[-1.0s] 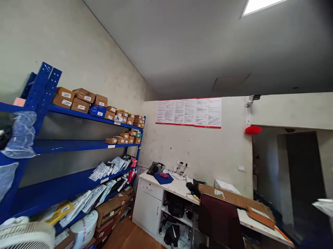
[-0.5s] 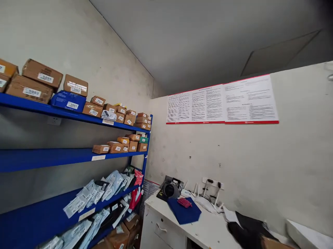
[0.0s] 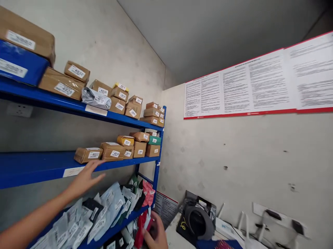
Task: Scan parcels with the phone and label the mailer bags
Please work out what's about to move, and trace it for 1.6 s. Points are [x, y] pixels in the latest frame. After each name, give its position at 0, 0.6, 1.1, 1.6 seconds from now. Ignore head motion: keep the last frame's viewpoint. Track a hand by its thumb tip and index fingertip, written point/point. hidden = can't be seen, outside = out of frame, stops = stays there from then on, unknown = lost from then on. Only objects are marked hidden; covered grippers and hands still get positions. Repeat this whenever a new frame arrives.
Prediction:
small yellow box labeled 4016: [125, 141] [127, 140] [129, 140] [116, 132]
left hand: [104, 172]/[106, 161] [129, 140]/[126, 134] [129, 138]/[128, 134] [117, 128]/[113, 127]
right hand: [144, 224]/[150, 210] [130, 152]/[135, 146] [124, 152]/[136, 144] [120, 152]/[130, 145]

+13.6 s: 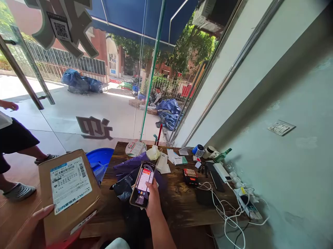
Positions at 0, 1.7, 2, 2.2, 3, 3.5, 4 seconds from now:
brown cardboard box labeled 4012: hidden hidden hidden hidden [85, 186] [78, 180] [79, 180]
smartphone: [143, 185] [131, 200] [125, 197] [124, 198] [103, 205] [73, 204] [73, 205]
right hand: [146, 182]/[148, 173] [138, 177]/[133, 187] [135, 182]/[127, 182] [132, 187]/[129, 184] [110, 183]/[99, 194] [84, 177]/[72, 185] [83, 179]/[75, 184]

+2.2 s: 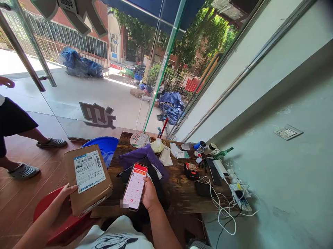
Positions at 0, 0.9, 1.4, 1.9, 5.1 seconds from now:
brown cardboard box labeled 4012: hidden [96, 173] [88, 166] [89, 167] hidden
smartphone: [135, 187] [118, 192] [93, 191] [93, 192] [183, 200]
black mailer bag: [146, 184] [146, 184] [146, 184] [146, 184] [152, 194]
right hand: [142, 177]/[138, 174] [125, 173]/[113, 182] [103, 167]/[88, 173] [102, 168]/[91, 172] [185, 198]/[185, 196]

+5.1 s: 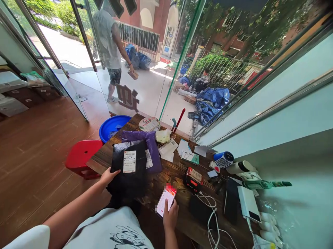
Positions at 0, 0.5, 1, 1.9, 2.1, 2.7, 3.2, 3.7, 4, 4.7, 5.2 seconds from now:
smartphone: [166, 201] [166, 199] [163, 196] [138, 184] stops
black mailer bag: [129, 171] [108, 166] [119, 157] stops
left hand: [120, 168]/[117, 169] [93, 158]/[101, 157] [111, 154]/[105, 149] [131, 174]/[143, 172] [134, 184]/[142, 168] [130, 175]/[138, 167] [132, 177]/[138, 166] [134, 181]/[140, 171] [133, 179]/[139, 168] [131, 181]/[138, 168] [131, 183]/[137, 169]
right hand: [167, 199]/[171, 198] [160, 198]/[171, 199] [155, 196]/[167, 191] [139, 182]/[143, 175] [143, 178]/[143, 174] [141, 180]/[141, 173] [140, 180]/[141, 172] [139, 179]/[141, 176] [142, 184]/[142, 175] [142, 188]/[141, 175] [136, 191]/[140, 175]

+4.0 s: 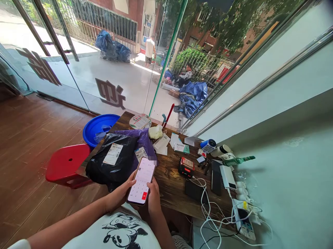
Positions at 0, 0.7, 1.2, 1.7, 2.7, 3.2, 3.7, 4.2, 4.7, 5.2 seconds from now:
smartphone: [142, 181] [142, 181] [141, 181] [141, 181] [137, 180] [109, 172] [105, 165] [104, 165] [104, 164] [107, 164]
left hand: [137, 179]/[140, 167] [136, 181]/[139, 167] [136, 182]/[137, 168] [139, 183]/[138, 169] [131, 181]/[133, 168] [106, 172]/[108, 164] [100, 166]/[105, 159] [99, 165]/[105, 158] [98, 165]/[104, 157] [100, 166]/[109, 155]
right hand: [146, 182]/[144, 173] [147, 185]/[144, 174] [142, 189]/[142, 173] [140, 194]/[142, 173] [133, 187]/[139, 170] [117, 165]/[112, 166] [114, 159]/[108, 161] [114, 159]/[107, 160] [106, 164]/[106, 159] [105, 162]/[108, 159]

